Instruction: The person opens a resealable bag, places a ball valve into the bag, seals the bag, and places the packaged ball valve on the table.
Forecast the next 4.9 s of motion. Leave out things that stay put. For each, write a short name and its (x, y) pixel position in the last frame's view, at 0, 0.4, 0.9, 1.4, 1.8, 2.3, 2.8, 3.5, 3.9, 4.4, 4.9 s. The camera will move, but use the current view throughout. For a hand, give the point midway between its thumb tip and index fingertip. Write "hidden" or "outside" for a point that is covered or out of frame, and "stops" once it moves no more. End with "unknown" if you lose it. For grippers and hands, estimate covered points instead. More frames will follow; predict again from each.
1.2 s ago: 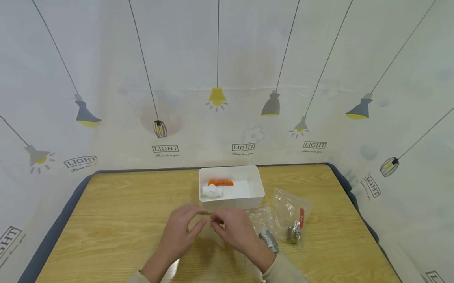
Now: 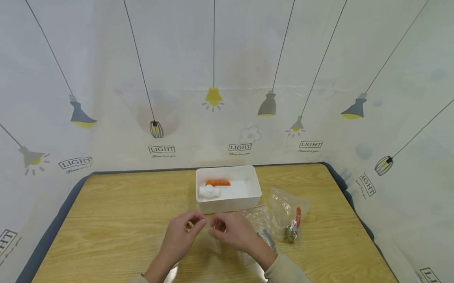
clear resealable plastic bag: (203, 246) (203, 247) (202, 248) (197, 247) (198, 249) (196, 251) (195, 250) (195, 251) (193, 250) (191, 248) (188, 249)
left hand: (209, 217) (210, 219) (210, 220) (204, 214) (201, 218) (201, 227) (201, 229) (200, 228) (198, 229) stops
right hand: (212, 225) (213, 229) (211, 233) (216, 240) (218, 237) (218, 232) (217, 230) (216, 226) (224, 192) (218, 185) (223, 184)

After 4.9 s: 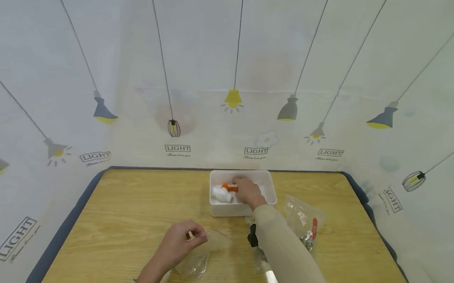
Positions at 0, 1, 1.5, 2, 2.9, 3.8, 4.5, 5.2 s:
clear resealable plastic bag: (201, 252) (201, 252) (202, 252) (201, 255) (206, 254) (211, 251) (211, 246) (213, 246)
white ball valve with orange handle: (225, 192) (231, 183) (239, 207) (231, 229) (225, 233) (224, 235) (215, 241) (215, 242)
left hand: (209, 233) (207, 231) (208, 231) (212, 231) (220, 228) (222, 225) stops
right hand: (236, 187) (237, 177) (243, 201) (235, 223) (229, 225) (223, 227) stops

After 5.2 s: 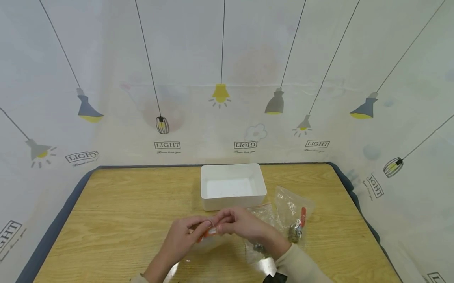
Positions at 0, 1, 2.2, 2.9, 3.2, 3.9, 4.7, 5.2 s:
left hand: (214, 218) (209, 216) (206, 214) (203, 215) stops
right hand: (216, 223) (218, 215) (211, 213) (205, 215) stops

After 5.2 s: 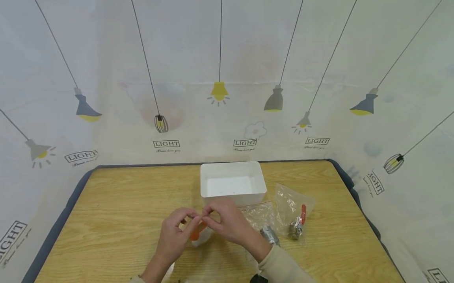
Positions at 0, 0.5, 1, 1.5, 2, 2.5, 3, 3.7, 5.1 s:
right hand: (204, 214) (210, 214) (208, 213) (206, 214) (206, 215) (213, 216) (216, 215) (220, 215) (220, 210)

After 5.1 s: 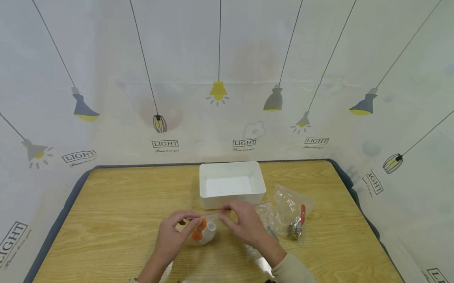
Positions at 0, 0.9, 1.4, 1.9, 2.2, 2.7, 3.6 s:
clear resealable plastic bag: (206, 230) (204, 232) (204, 231) (205, 230) (206, 231) (209, 232) (221, 246)
white ball valve with orange handle: (204, 231) (203, 232) (203, 231) (203, 231) (203, 231) (204, 232) (226, 254)
left hand: (202, 214) (202, 215) (201, 214) (200, 214) (199, 214) (198, 213) (208, 223)
right hand: (220, 210) (205, 215) (209, 214) (214, 214) (221, 213) (229, 214) (242, 223)

